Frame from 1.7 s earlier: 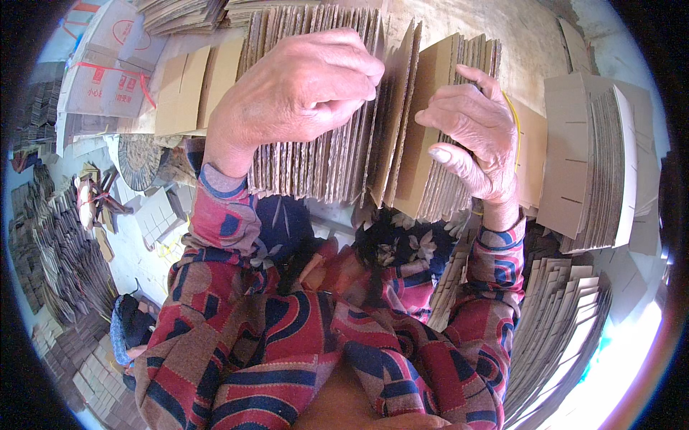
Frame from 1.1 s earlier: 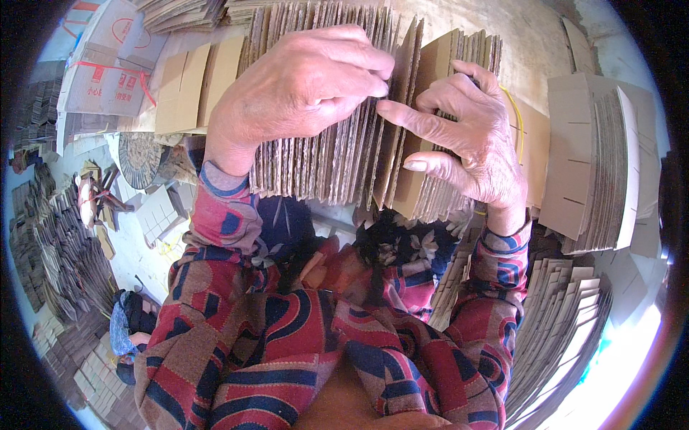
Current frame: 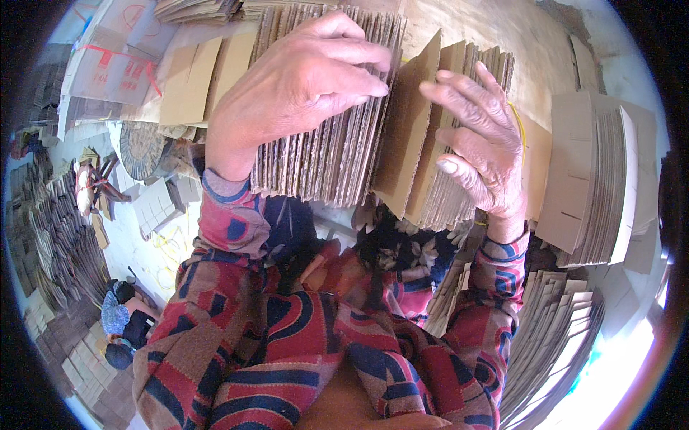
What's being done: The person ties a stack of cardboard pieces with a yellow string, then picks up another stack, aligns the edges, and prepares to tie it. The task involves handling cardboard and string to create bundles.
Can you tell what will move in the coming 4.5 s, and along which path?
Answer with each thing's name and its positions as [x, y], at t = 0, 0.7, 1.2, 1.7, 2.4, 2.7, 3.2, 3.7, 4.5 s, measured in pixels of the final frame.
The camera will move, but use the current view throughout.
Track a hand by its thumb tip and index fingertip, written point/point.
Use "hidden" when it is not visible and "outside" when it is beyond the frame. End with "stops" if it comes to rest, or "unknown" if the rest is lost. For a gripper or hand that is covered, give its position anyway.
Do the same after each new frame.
thick stack of cardboard pieces: [379, 124] [374, 124] [370, 125] [369, 124] [366, 127] [369, 123] [368, 121] [366, 121] [358, 119]
left hand: [365, 100]/[386, 83] [360, 91]/[374, 80] [361, 88]/[372, 78] [351, 84]/[372, 79] [355, 87]/[373, 83] [347, 88]/[368, 82] [351, 82]/[365, 77] [343, 82]/[352, 75] [344, 77]/[367, 62]
right hand: [431, 164]/[454, 145] [422, 175]/[407, 106] [410, 176]/[393, 115] [411, 175]/[400, 114] [397, 172]/[390, 104] [401, 172]/[407, 107] [408, 155]/[420, 112] [405, 154]/[408, 104] [398, 151]/[395, 102]

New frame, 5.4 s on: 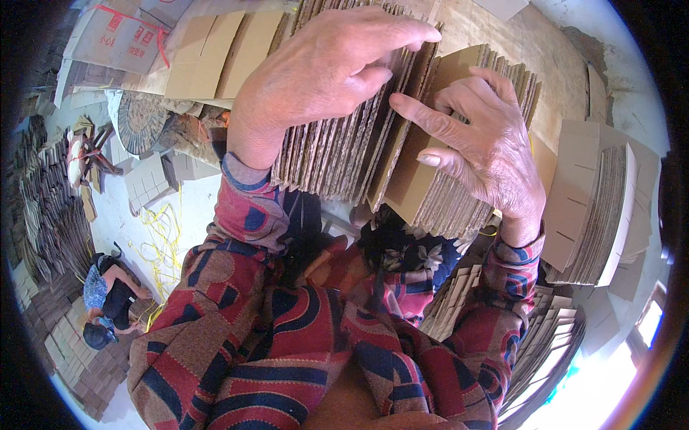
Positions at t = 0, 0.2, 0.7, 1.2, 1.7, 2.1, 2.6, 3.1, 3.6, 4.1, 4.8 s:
thick stack of cardboard pieces: [401, 129] [402, 122] [394, 120] [391, 123] stops
left hand: [385, 65]/[453, 36] [381, 65]/[453, 33] [376, 60]/[451, 23] [381, 61]/[438, 11] [363, 36]/outside [354, 38]/outside [352, 37]/outside [349, 35]/outside [352, 36]/outside [341, 39]/[364, 34] [364, 46]/[399, 39]
right hand: [419, 165]/[408, 102] [430, 164]/[435, 106] [417, 168]/[412, 93] [408, 172]/[401, 97] [411, 160]/[414, 93] [408, 170]/[387, 90] [411, 161]/[416, 93] [404, 165]/[390, 91] [397, 166]/[378, 91] [403, 163]/[395, 93] [403, 162]/[407, 99]

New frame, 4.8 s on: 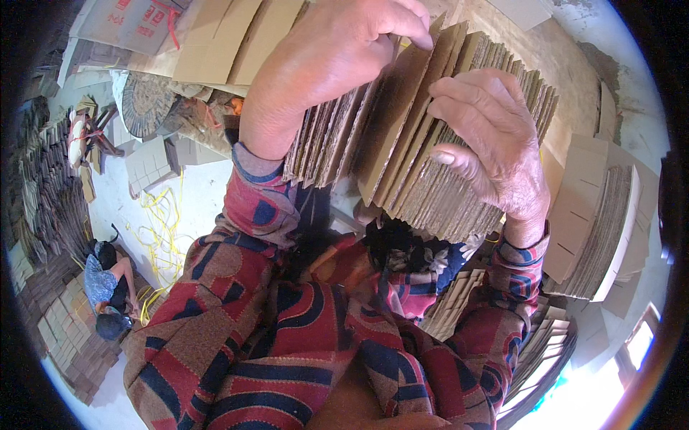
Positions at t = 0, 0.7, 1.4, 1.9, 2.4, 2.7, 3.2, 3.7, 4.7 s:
thick stack of cardboard pieces: [417, 127] [409, 119] [404, 118] [400, 125] [399, 126] [394, 121] [389, 139] [387, 141] [391, 137]
left hand: [398, 46]/[435, 43] [376, 25]/outside [379, 23]/outside [356, 16]/outside outside outside outside outside outside
right hand: [428, 167]/[435, 103] [424, 155]/[431, 100] [412, 161]/[421, 100] [400, 164]/[376, 74] [391, 163]/[392, 90] [401, 163]/[412, 106] [381, 185]/[355, 82] [380, 181]/[363, 82] [391, 168]/[395, 100]

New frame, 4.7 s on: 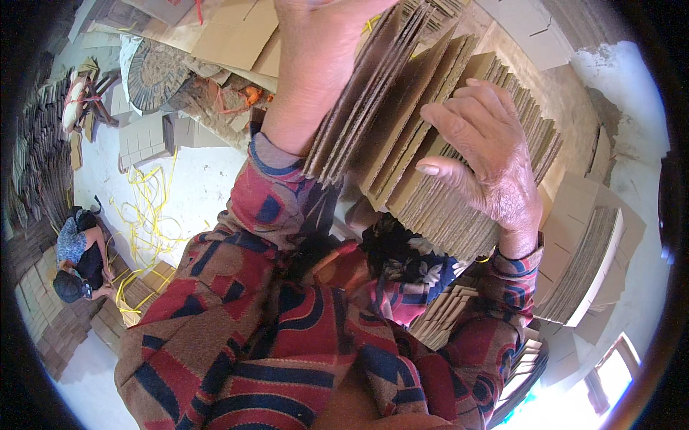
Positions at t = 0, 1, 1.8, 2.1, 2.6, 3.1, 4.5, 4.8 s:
left hand: outside [380, 65]/[382, 10] [392, 76]/[388, 41] [387, 71]/[391, 45] [387, 69]/[395, 44] [381, 66]/[389, 35] [380, 72]/[425, 72] [379, 45]/[396, 4]
right hand: [422, 169]/[436, 112] [429, 168]/[457, 128] [427, 181]/[429, 103] [419, 190]/[411, 95] [416, 188]/[405, 96] [420, 189]/[410, 99] [421, 177]/[423, 107] [430, 173]/[435, 118]

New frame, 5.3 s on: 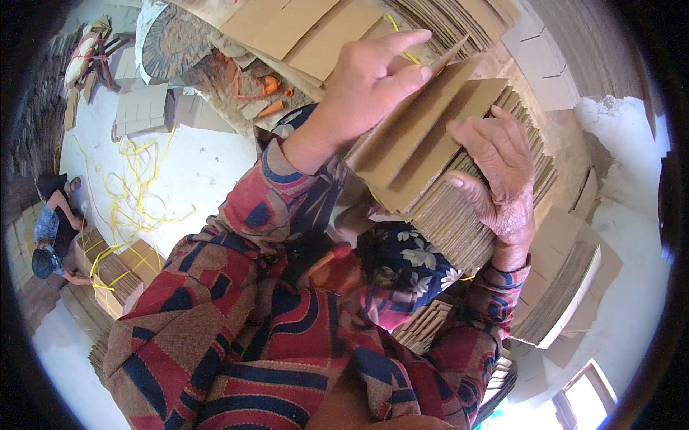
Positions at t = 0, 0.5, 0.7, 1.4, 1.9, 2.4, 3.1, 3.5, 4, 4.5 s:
thick stack of cardboard pieces: [450, 159] [445, 166] [444, 162] [434, 162] stops
few slotted cardboard sheets: [278, 21] [278, 21] [278, 21] [278, 21] [291, 18] [291, 16] [352, 28] [334, 21] [299, 22] [306, 6]
left hand: [423, 76]/[423, 38] [430, 95]/[432, 75] [396, 146]/[398, 121] [352, 85]/[344, 57] [271, 37]/[247, 18] [245, 20]/[228, 11] [319, 32]/outside [300, 31]/outside [257, 26]/[245, 15] [254, 11]/outside
right hand: [445, 180]/[455, 129] [444, 179]/[457, 132] [442, 185]/[459, 125] [428, 203]/[450, 138] [428, 199]/[451, 139] [428, 197]/[449, 137] [432, 194]/[450, 139] [432, 193]/[452, 138] [434, 192]/[453, 138] [437, 187]/[454, 136]

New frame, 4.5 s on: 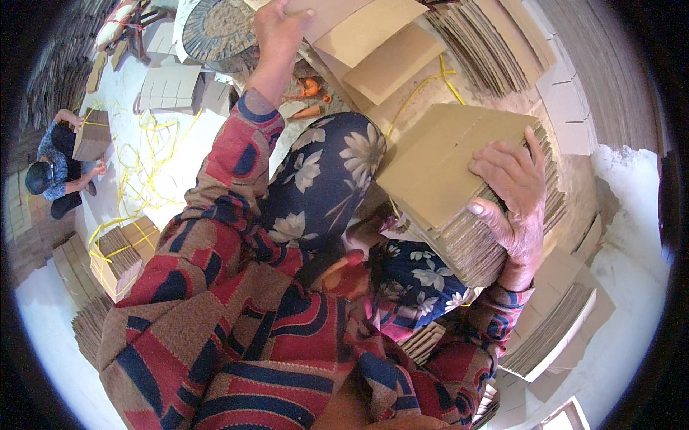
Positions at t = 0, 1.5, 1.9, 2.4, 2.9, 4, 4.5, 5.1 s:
thick stack of cardboard pieces: [465, 187] [467, 189] [470, 215] [468, 207] [471, 212] [469, 192] stops
few slotted cardboard sheets: [361, 19] [424, 60] [484, 141] [459, 124] [469, 148] [435, 90] [443, 73] [412, 113]
left hand: [310, 13]/outside [393, 67]/[388, 56] [418, 168]/[444, 137] [409, 166]/[433, 134] [409, 180]/[438, 146] [388, 136]/[386, 108] [395, 107]/[385, 60] [439, 63]/[432, 56]
right hand: [463, 209]/[481, 166] [467, 207]/[485, 168] [468, 206]/[486, 165] [471, 205]/[489, 147] [492, 180]/[500, 130] [486, 178]/[494, 133] [480, 184]/[493, 154] [481, 181]/[494, 150]

